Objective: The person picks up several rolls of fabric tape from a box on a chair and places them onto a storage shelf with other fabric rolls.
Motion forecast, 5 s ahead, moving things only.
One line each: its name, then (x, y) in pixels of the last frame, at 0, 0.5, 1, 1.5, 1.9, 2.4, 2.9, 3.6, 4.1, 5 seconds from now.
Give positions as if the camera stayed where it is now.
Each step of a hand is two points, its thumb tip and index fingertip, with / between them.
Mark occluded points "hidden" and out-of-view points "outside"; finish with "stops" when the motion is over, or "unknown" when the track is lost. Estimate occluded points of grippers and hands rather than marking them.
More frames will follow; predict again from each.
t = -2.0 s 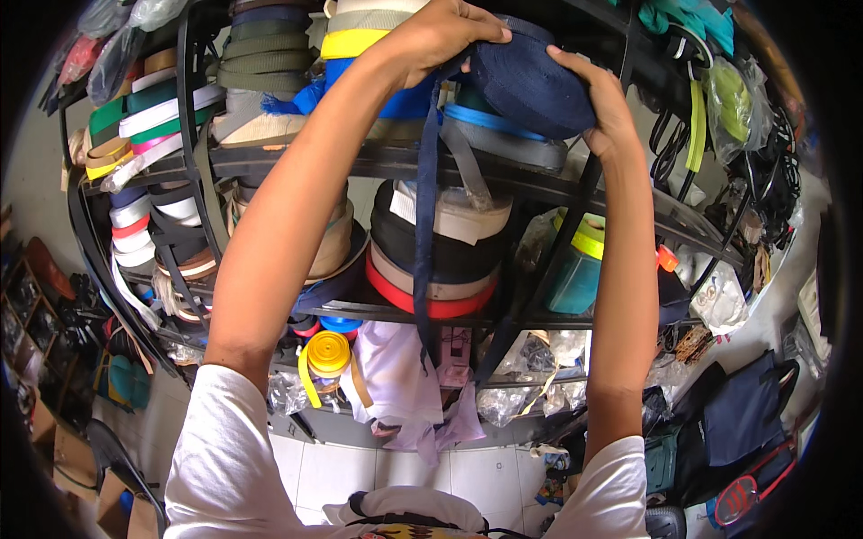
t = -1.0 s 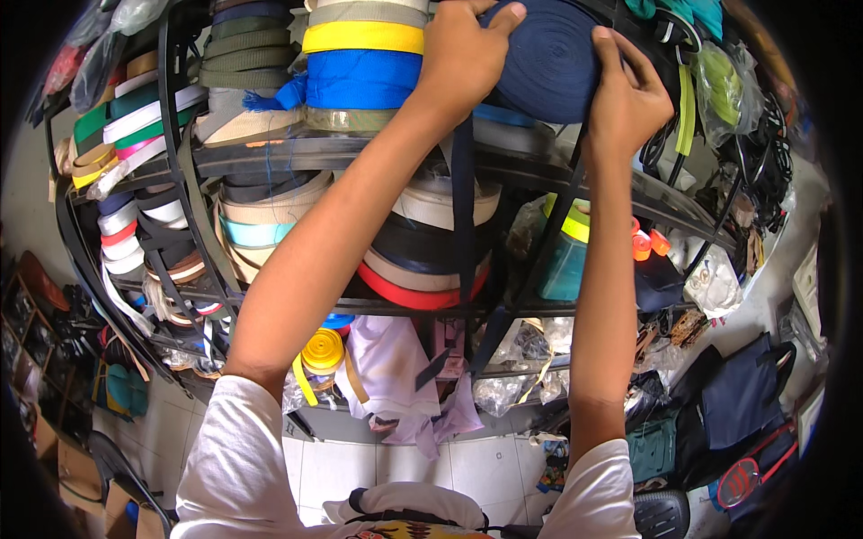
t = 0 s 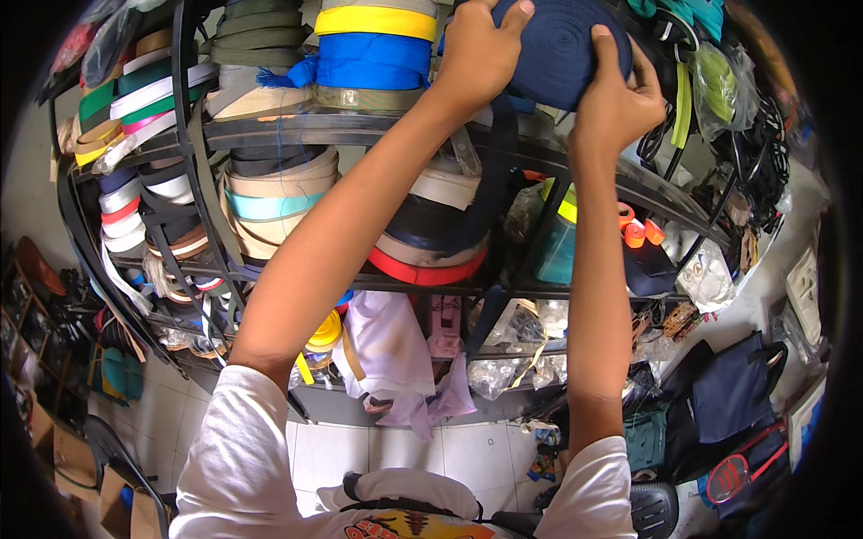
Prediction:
navy blue fabric tape roll: (564, 49) (562, 72) (551, 71) (565, 49) (548, 68) (556, 37) (545, 13) (515, 6) stops
left hand: outside/(527, 1) (530, 15)/(542, 19) (508, 21)/(510, 24) (503, 20)/(519, 12) (528, 30)/(522, 19) (533, 19)/(494, 5) (528, 15)/outside outside outside (471, 12)/(449, 7)
right hand: (586, 33)/(606, 33) (594, 44)/(591, 39) (581, 39)/(571, 40) (600, 48)/(601, 60) (576, 39)/(569, 37) (585, 42)/(582, 47) (550, 24)/(569, 17) outside/(530, 9) (532, 1)/(535, 15) (526, 11)/(556, 17)

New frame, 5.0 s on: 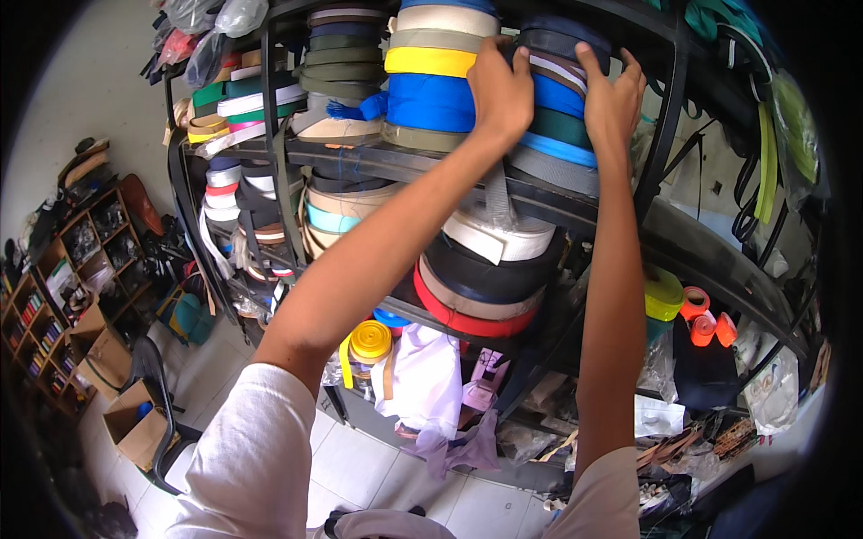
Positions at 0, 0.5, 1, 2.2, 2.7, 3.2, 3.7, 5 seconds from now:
navy blue fabric tape roll: (562, 40) (537, 36) stops
bright blue fabric tape roll: (144, 410) (144, 410) (144, 410) (144, 410) (144, 410) (145, 409) (138, 409) (91, 381)
left hand: (523, 50)/(506, 46) (231, 354)/(242, 346) (149, 485)/(152, 481) (126, 442)/(128, 440) (150, 419)/(155, 424) (152, 414)/(153, 420) (143, 415)/(145, 422) (98, 384)/(111, 388)
right hand: (583, 47)/(626, 54) (230, 348)/(233, 342) (147, 480)/(149, 478) (134, 425)/(140, 421) (159, 419)/(168, 414) (155, 414)/(164, 409) (152, 411)/(159, 411) (126, 389)/(139, 383)

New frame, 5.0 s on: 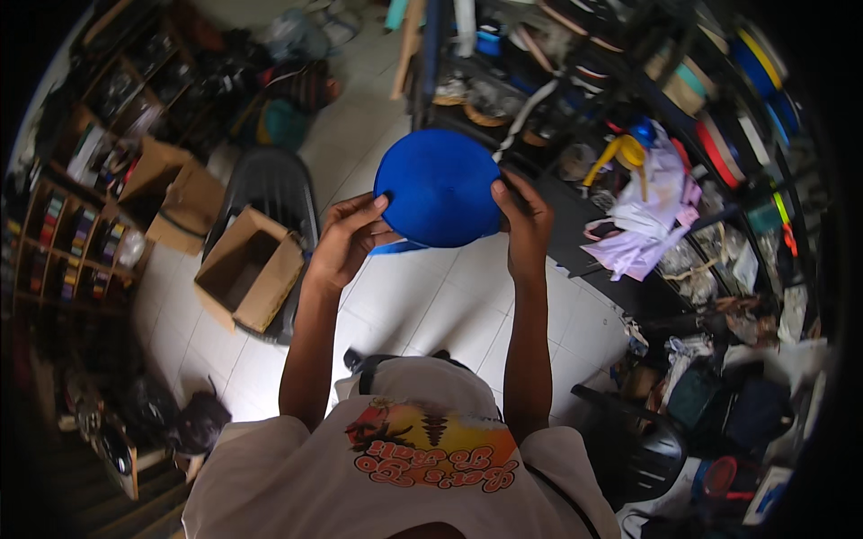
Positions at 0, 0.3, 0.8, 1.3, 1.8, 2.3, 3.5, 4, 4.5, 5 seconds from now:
bright blue fabric tape roll: (440, 187) (634, 238) (697, 193) (701, 213) (737, 224) (768, 248) (800, 154) (794, 152) (795, 186) (795, 189)
left hand: (383, 196)/(400, 198) (607, 203)/(591, 191) (679, 180)/(672, 180) (694, 215)/(691, 213) (730, 217)/(724, 212) (757, 235)/(750, 228) (796, 171)/(789, 118) (798, 144)/(789, 134) (793, 165)/(785, 154) (784, 158)/(785, 159)
right hand: (496, 186)/(495, 174) (649, 209)/(643, 198) (708, 214)/(712, 207) (712, 217)/(712, 211) (741, 249)/(743, 247) (758, 270)/(763, 266) unknown

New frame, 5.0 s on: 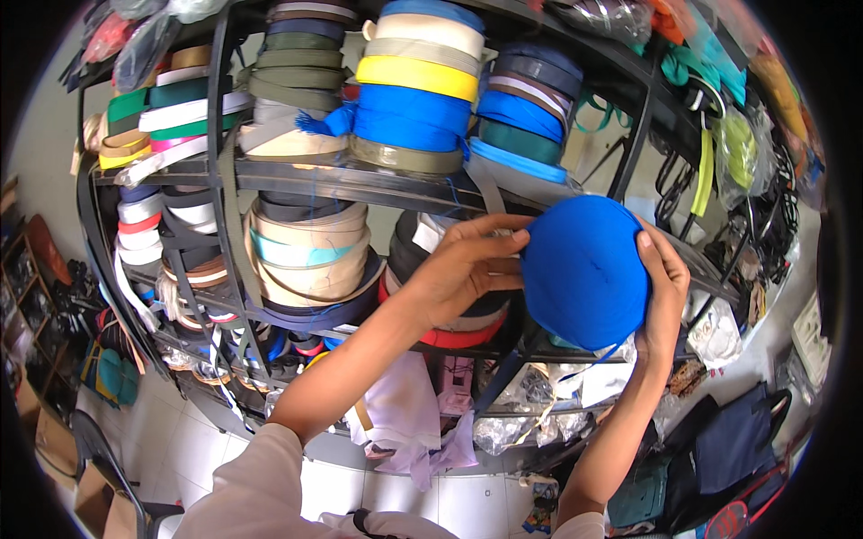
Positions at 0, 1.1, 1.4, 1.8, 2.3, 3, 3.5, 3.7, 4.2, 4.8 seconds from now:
bright blue fabric tape roll: (587, 272) (574, 70) (576, 73) (566, 61) (572, 62) (558, 52) (549, 46) (551, 46) (541, 47) (556, 59)
left hand: (521, 235)/(536, 228) (527, 46)/(519, 33) (532, 65)/(525, 35) (537, 67)/(514, 32) (539, 61)/(523, 50) (553, 47)/(493, 35) (547, 43)/(489, 32) (550, 44)/(484, 29) (542, 44)/(472, 24) (530, 64)/(492, 43)
right hand: (642, 234)/(632, 219) (623, 87)/(618, 89) (624, 89)/(621, 92) (619, 78)/(617, 78) (585, 75)/(592, 71) (573, 60)/(566, 65) (563, 54)/(566, 65) (566, 55)/(570, 60) (558, 54)/(570, 55) (563, 79)/(610, 91)

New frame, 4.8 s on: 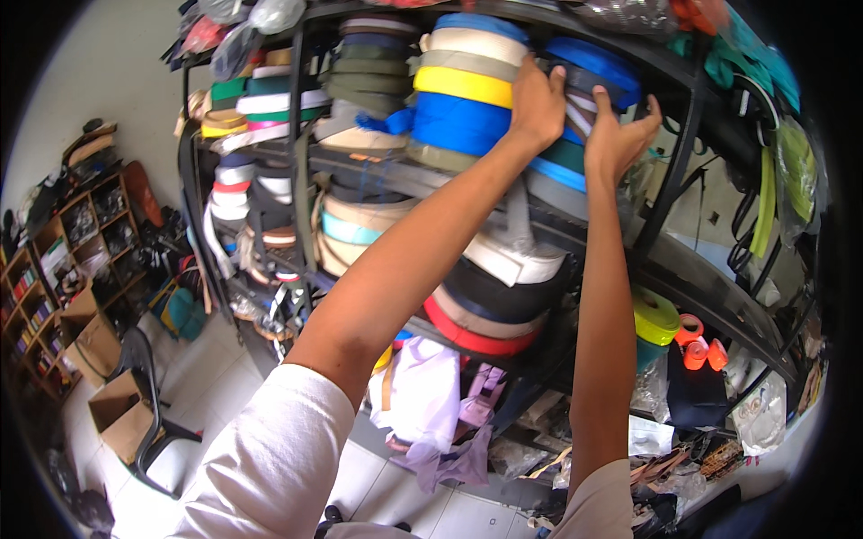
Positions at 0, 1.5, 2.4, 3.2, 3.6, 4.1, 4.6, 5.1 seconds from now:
dark brown fabric tape roll: hidden hidden (137, 409) (137, 409) (140, 409) (136, 407) (140, 418) (115, 391)
left hand: (562, 72)/(528, 54) (97, 452)/(102, 450) (133, 428)/(135, 427) (140, 414)/(146, 422) (143, 415)/(144, 423) (140, 417)/(144, 424) (150, 432)/(143, 437) (116, 401)/(119, 405)
right hand: (598, 86)/(655, 100) (106, 453)/(110, 454) (132, 404)/(143, 409) (145, 411)/(158, 416) (148, 415)/(160, 416) (147, 414)/(158, 412) (146, 421)/(157, 419) (128, 394)/(138, 398)

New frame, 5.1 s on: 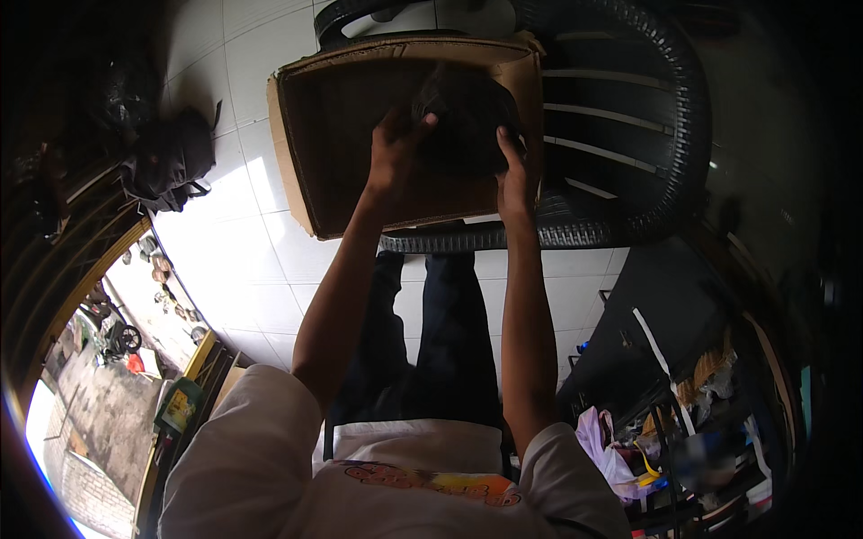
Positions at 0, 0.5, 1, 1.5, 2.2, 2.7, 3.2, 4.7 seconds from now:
dark brown fabric tape roll: (467, 121) outside outside outside outside hidden hidden hidden
left hand: (432, 120)/(426, 117) (533, 522)/(547, 476) (544, 526)/(560, 514) outside/(584, 532) outside unknown
right hand: (498, 129)/(505, 125) (589, 509)/(610, 464) (544, 523)/(555, 510) outside/(568, 535) outside unknown

